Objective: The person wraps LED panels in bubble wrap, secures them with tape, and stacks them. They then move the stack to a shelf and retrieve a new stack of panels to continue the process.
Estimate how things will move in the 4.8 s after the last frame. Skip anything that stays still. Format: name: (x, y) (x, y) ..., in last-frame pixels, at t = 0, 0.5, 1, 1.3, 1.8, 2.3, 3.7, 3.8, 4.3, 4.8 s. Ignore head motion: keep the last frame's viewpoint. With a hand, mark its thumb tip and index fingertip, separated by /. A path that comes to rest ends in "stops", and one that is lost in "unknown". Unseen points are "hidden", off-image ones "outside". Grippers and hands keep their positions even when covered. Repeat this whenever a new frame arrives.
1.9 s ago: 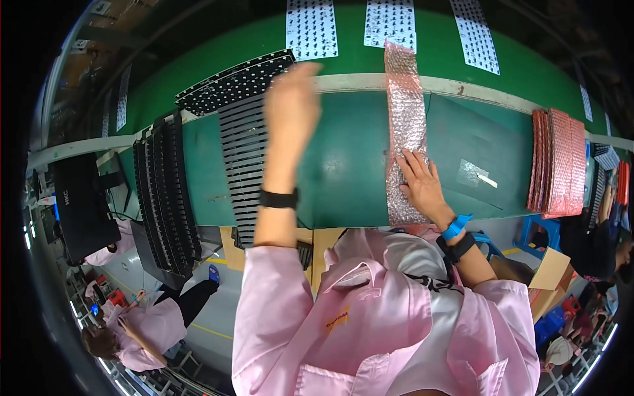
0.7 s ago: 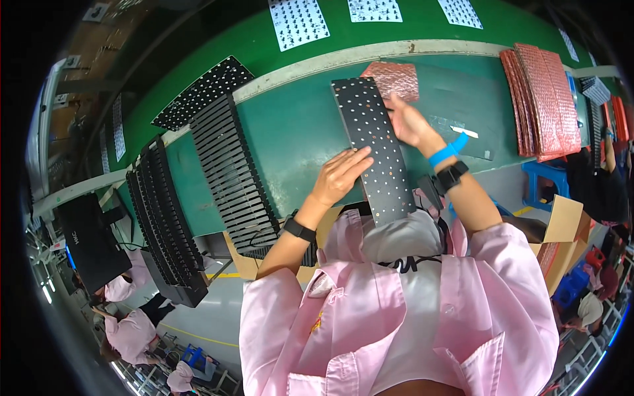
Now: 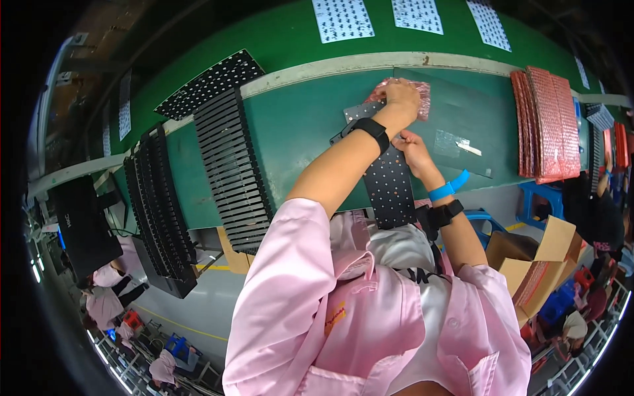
pink bubble wrap strip: (418, 96) (346, 85) (345, 83) (345, 71) (334, 60) (333, 56) (367, 145) stops
black LED panel: (386, 173) (377, 162) (380, 159) (373, 157) (368, 148) (367, 148) hidden hidden hidden hidden
left hand: (407, 104)/(401, 90) (331, 45)/(336, 46) (329, 57)/(324, 62) (320, 28)/(319, 33) outside outside (368, 216)/(369, 210) (369, 216)/(371, 210) (374, 218)/(379, 214) (379, 218)/(385, 214)
right hand: (393, 140)/(387, 134) (388, 144)/(381, 138) (393, 139)/(386, 133) (384, 136)/(378, 133) (377, 126)/(371, 123) (374, 122)/(369, 119) (376, 97)/(371, 95) (378, 96)/(372, 95) (384, 103)/(375, 98) (372, 108)/(368, 92)

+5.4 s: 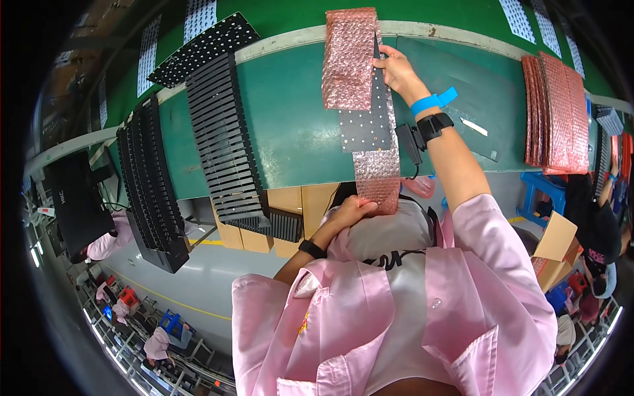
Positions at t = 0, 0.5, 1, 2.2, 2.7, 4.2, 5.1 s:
pink bubble wrap strip: (352, 79) (357, 65) (359, 12) (386, 100) (384, 97) (389, 169) (383, 171)
black LED panel: (365, 127) (374, 122) (383, 117) hidden hidden hidden hidden
black LED panel: (203, 49) (203, 49) (203, 49) (203, 49) (203, 49) (390, 94) (388, 94)
left hand: (375, 206)/(370, 213) (338, 94)/(349, 84) outside (387, 180)/(390, 169) (352, 141)/(354, 127) (359, 119)/(368, 103) (371, 41)/(365, 28)
right hand: (372, 60)/(372, 48) (377, 65)/(378, 53) (396, 95)/(394, 83) (412, 70)/(416, 64) (393, 125)/(393, 100) (398, 105)/(396, 92) (389, 116)/(409, 101)

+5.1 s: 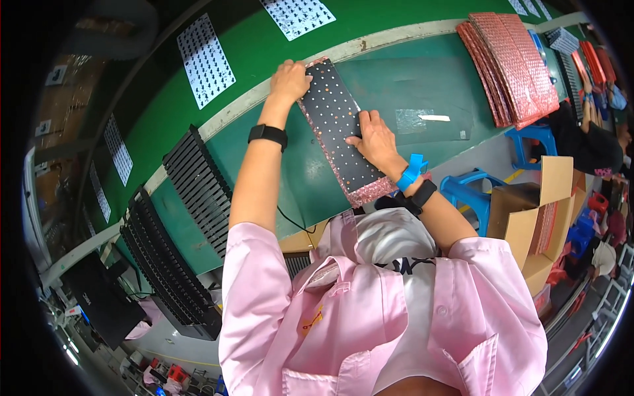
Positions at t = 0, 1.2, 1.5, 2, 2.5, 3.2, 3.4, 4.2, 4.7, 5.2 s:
pink bubble wrap strip: (365, 192) (359, 147) (350, 149) (345, 142) (363, 112) (359, 113) (365, 106) (347, 124) (350, 118) (362, 112)
black LED panel: (339, 127) (335, 80) (333, 156) (327, 148) (385, 110) (363, 110) hidden hidden hidden hidden
empty black slotted rack: (201, 190) (201, 190) (201, 190) (201, 190) (201, 190) (201, 190) (201, 190) (201, 190) (201, 190) (228, 193)
left hand: (308, 77)/(298, 66) (328, 87)/(320, 82) (382, 210)/(381, 200) (362, 186)/(351, 173) (307, 107)/(301, 90) (305, 119)/(306, 113) (301, 104)/(299, 92) (381, 188)/(388, 167) (327, 211)/(304, 206) (251, 259)/(260, 251)
right hand: (350, 142)/(362, 120) (385, 188)/(376, 182) (395, 205)/(384, 197) (389, 183)/(381, 183) (435, 137)/(437, 128) (423, 123)/(423, 117) (426, 132)/(422, 123) (387, 198)/(384, 199) (401, 185)/(401, 182) (382, 176)/(380, 173)

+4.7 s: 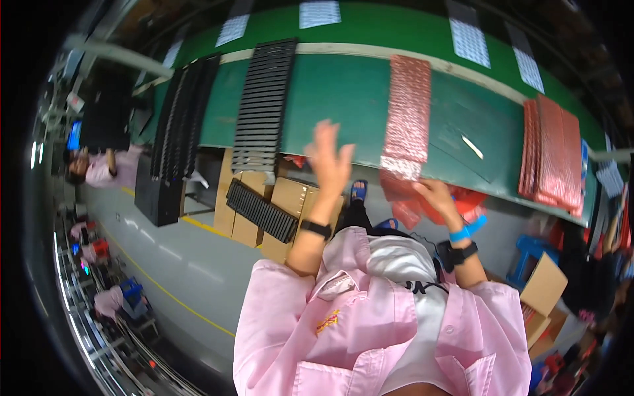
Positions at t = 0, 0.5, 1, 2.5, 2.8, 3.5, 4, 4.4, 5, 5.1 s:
pink bubble wrap strip: (407, 116) (428, 115) (426, 148) stops
empty black slotted rack: (263, 107) (279, 106) (203, 112) (262, 99) stops
left hand: (347, 149)/(333, 132) (251, 161)/(262, 163) (181, 181)/(172, 185) (156, 179)/(154, 165) (162, 182)/(157, 173) (287, 88)/(284, 99) (173, 60)/(177, 55) (145, 40)/(158, 35) (148, 28)/(155, 24) (146, 33)/(154, 26)
right hand: (416, 184)/(416, 185) (408, 158)/(406, 159) (355, 159)/(356, 157) (342, 186)/(345, 185) (346, 187)/(348, 184) (533, 214)/(528, 206) (515, 186)/(515, 175) (514, 174)/(519, 163) (440, 136)/(445, 115) (364, 111)/(373, 97)

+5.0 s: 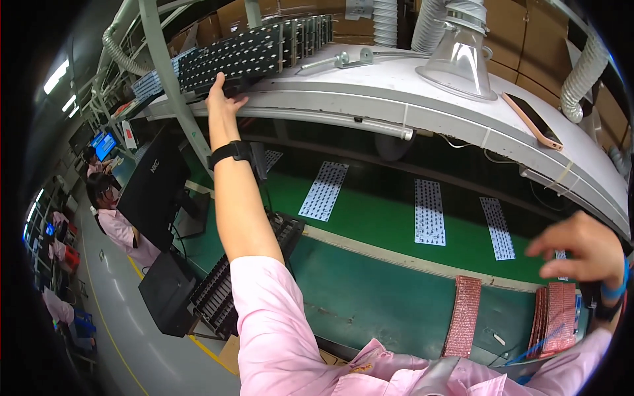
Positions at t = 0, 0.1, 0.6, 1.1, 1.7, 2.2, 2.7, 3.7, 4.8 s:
black rack full of LED panels: (248, 54) (243, 58) (240, 57) (238, 60) (241, 58) (232, 51) (195, 52) (181, 114) (268, 217)
black LED panel: (228, 59) (227, 62) (233, 59) (229, 61) (233, 56) (210, 51) (157, 55) (151, 122) (231, 289)
left hand: (219, 73)/(224, 79) (214, 76)/(223, 79) (214, 83)/(231, 89) (191, 86)/(206, 85) (209, 93)/(215, 86) (189, 96)/(185, 89) (134, 142)/(130, 127) (106, 244)/(105, 204) (189, 292)/(200, 282)
right hand: (542, 278)/(538, 254) (478, 243)/(474, 231) (239, 71)/(238, 79) (229, 77)/(236, 76) (243, 67)/(249, 66) (243, 55)/(244, 55) (195, 66)/(202, 59) (153, 184)/(167, 168) (244, 322)/(248, 309)

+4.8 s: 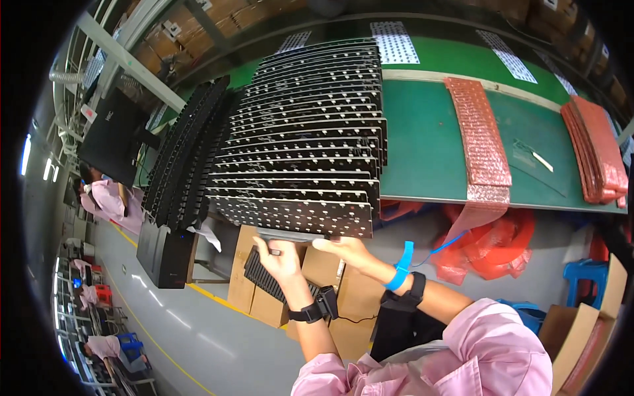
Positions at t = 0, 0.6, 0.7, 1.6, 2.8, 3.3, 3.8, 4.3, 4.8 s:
pink bubble wrap strip: (480, 139) (480, 139) (480, 139) (480, 139) (480, 139) (473, 212) (474, 211) (492, 198) (495, 140)
black rack full of LED panels: (302, 139) (309, 134) (308, 132) (323, 100) stops
black LED panel: (291, 216) (292, 213) (293, 209) (286, 203) (485, 143) (468, 147) (467, 145) (479, 129) (473, 42)
left hand: (254, 240)/(259, 225) (256, 236)/(263, 225) (257, 227)/(266, 216) (281, 202)/(286, 195) (462, 156)/(472, 142) (451, 164)/(455, 148) (457, 153)/(451, 141) (475, 87)/(471, 80) (461, 5)/outside
right hand: (317, 239)/(314, 226) (319, 233)/(320, 233) (319, 228)/(321, 232) (529, 245)/(518, 247) (500, 158)/(500, 161) (482, 159)/(487, 164) (476, 136)/(480, 137) (495, 138)/(487, 135) (487, 196)/(473, 194)

